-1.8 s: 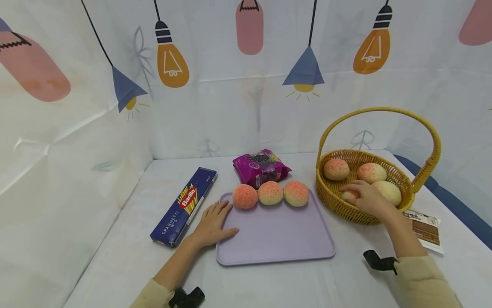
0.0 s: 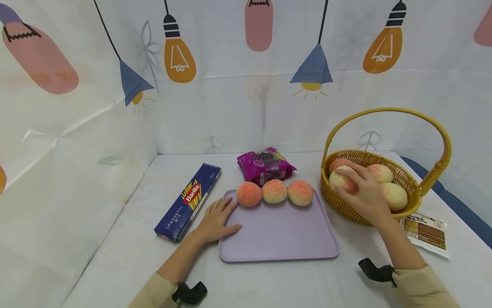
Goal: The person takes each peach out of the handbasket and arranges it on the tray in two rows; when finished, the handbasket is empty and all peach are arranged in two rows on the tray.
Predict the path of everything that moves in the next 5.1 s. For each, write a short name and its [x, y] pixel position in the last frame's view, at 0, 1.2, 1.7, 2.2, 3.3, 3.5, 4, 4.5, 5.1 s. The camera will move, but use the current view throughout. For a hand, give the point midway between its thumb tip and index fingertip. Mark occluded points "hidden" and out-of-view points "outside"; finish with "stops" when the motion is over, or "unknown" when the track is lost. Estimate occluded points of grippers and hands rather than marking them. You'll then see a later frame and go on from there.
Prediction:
pink and cream peach: [343, 180] [286, 188] [265, 200] [251, 217] stops
right hand: [340, 181] [279, 193] [257, 206] [244, 225] [239, 220] [239, 221] [246, 215] [267, 197] [308, 175]

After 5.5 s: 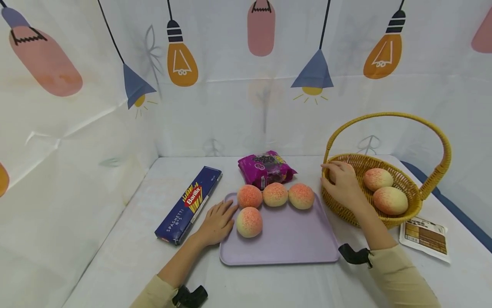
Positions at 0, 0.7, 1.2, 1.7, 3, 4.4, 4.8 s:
pink and cream peach: [341, 173] [341, 173] [338, 172] [337, 171] [341, 170] [327, 172] [311, 181]
right hand: [325, 173] [337, 165] [335, 164] [335, 172] [344, 171] [324, 176] [308, 187]

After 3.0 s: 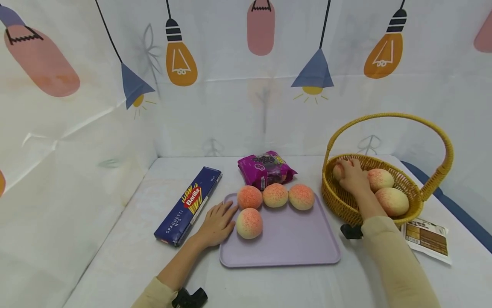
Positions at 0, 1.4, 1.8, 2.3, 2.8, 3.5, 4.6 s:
pink and cream peach: [342, 170] [328, 173] [312, 182] [297, 193] [283, 204] [276, 217] [276, 220]
right hand: [344, 171] [324, 177] [309, 188] [293, 199] [281, 211] [273, 226] [279, 217]

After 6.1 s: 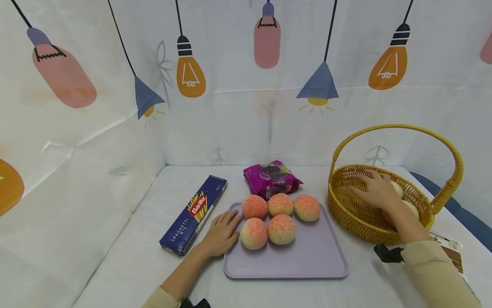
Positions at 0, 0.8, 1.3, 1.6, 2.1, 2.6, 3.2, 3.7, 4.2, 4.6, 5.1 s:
pink and cream peach: [391, 189] [385, 188] [385, 187] [384, 187] [376, 183] [369, 183] [357, 184] [343, 185] [328, 195] [318, 205] [311, 219]
right hand: [355, 184] [377, 193] [377, 196] [375, 193] [372, 186] [366, 187] [354, 187] [341, 191] [326, 203] [316, 213] [308, 228]

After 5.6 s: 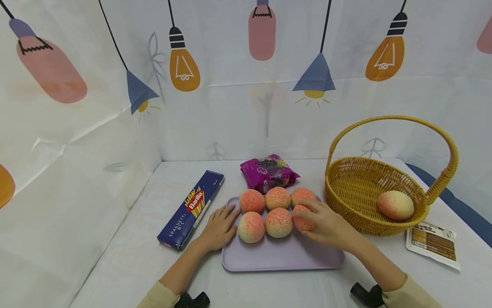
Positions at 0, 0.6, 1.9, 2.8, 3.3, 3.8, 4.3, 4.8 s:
right hand: [300, 228] [296, 232] [298, 227] [335, 204] [362, 198] [376, 205] [385, 205] [377, 200]

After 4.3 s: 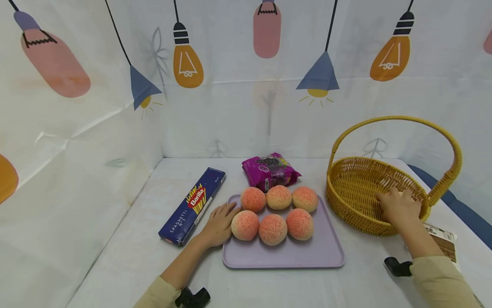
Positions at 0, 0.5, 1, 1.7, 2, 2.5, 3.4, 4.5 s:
pink and cream peach: [394, 205] [389, 202] [383, 196] [380, 185] [369, 184] [345, 197] [329, 223] hidden
right hand: [387, 206] [378, 200] [373, 193] [375, 185] [368, 183] [344, 197] [323, 225] unknown

